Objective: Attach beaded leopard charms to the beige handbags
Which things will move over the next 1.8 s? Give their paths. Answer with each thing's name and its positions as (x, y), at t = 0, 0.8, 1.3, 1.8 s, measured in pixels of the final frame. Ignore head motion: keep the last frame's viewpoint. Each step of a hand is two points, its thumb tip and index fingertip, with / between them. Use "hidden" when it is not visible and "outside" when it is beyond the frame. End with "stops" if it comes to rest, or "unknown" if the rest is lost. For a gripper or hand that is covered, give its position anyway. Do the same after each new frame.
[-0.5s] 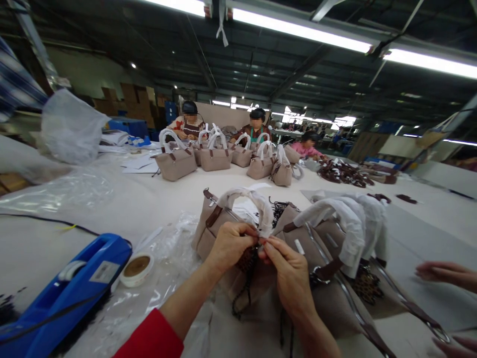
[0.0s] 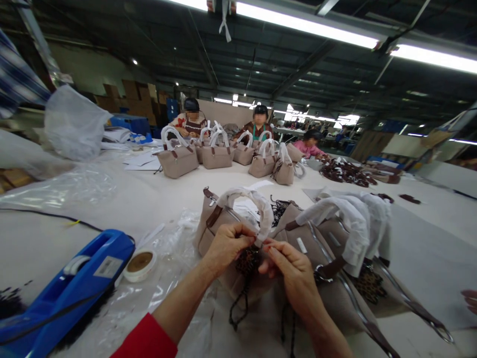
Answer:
left hand: (257, 239)/(256, 238) (249, 252)/(251, 254) (252, 261)/(258, 265) (256, 265)/(261, 275)
right hand: (269, 247)/(263, 252) (283, 255)/(281, 251) (269, 263)/(265, 261) (264, 264)/(259, 267)

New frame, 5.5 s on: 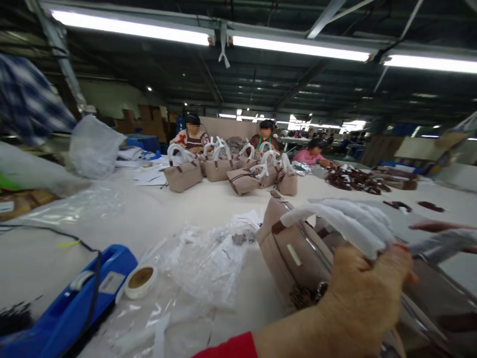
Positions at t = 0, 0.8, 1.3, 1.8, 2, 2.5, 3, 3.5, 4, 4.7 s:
beige handbag with wrapped handles: (309, 271) (282, 269) stops
beaded leopard charm: (304, 296) (291, 293) stops
thin clear plastic loop fastener: hidden hidden hidden hidden hidden (232, 277) (229, 302) (216, 310) (220, 310) (193, 317)
left hand: (400, 251)/(413, 279) (155, 306)/(160, 306) (143, 340)/(160, 322) (146, 336)/(160, 320) (147, 333)/(159, 320) (152, 333)/(156, 326) (186, 318)/(196, 307) (185, 315)/(191, 309) (183, 314)/(189, 312) (185, 316)/(186, 308)

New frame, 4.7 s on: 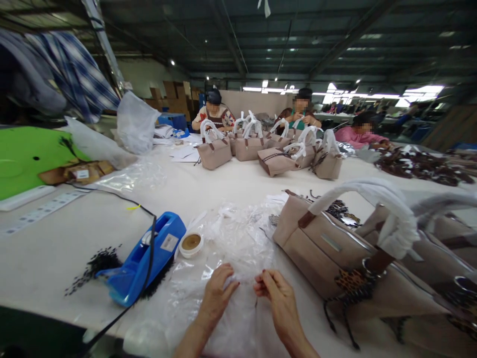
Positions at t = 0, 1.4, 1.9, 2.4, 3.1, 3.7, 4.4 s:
beaded leopard charm: (352, 283) (352, 283) (352, 283) (357, 284) (360, 287) (363, 288) (373, 288)
thin clear plastic loop fastener: (250, 283) (318, 321) hidden hidden hidden (402, 292) (398, 282)
left hand: (235, 279)/(235, 273) (302, 298)/(310, 311) (332, 323)/(330, 332) (366, 292)/(376, 285) (381, 282)/(380, 291) (372, 278)/(365, 270) (371, 278)/(372, 273)

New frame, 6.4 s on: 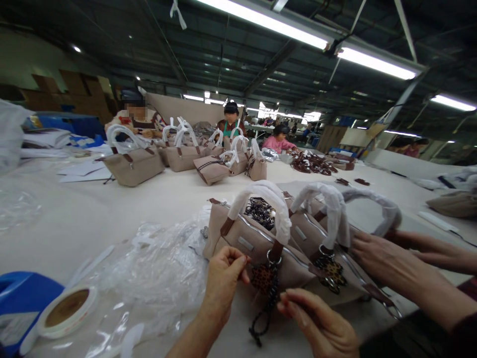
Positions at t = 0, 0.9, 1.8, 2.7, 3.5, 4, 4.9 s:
beaded leopard charm: (264, 277) (268, 277) (272, 270) (274, 272) (271, 277) (274, 281) (272, 286)
thin clear plastic loop fastener: (265, 278) (273, 270) (278, 260) (276, 255) hidden hidden hidden
left hand: (247, 257)/(244, 261) (263, 257)/(272, 259) (275, 253)/(276, 259) (265, 249)/(273, 248) (277, 258)/(277, 257) (280, 265)/(276, 264) (277, 273)/(277, 269)

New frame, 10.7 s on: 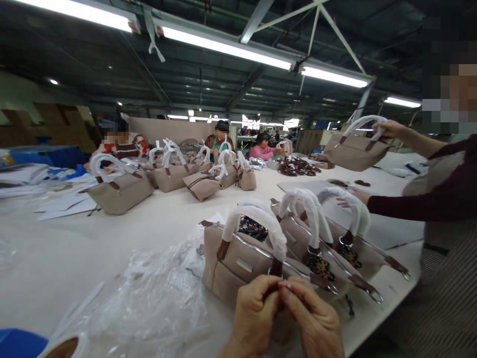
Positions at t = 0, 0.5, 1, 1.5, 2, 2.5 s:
thin clear plastic loop fastener: (282, 282) (283, 282) (283, 292) (281, 296) (278, 297) (273, 297)
left hand: (283, 291)/(289, 288) (274, 285)/(280, 293) (276, 299)/(285, 308) (275, 304)/(283, 314) (273, 306)/(282, 318) (269, 303)/(278, 318)
right hand: (282, 293)/(281, 291) (294, 282)/(294, 275) (293, 292)/(289, 289) (287, 295)/(285, 293) (282, 296)/(282, 302) (277, 298)/(277, 303)

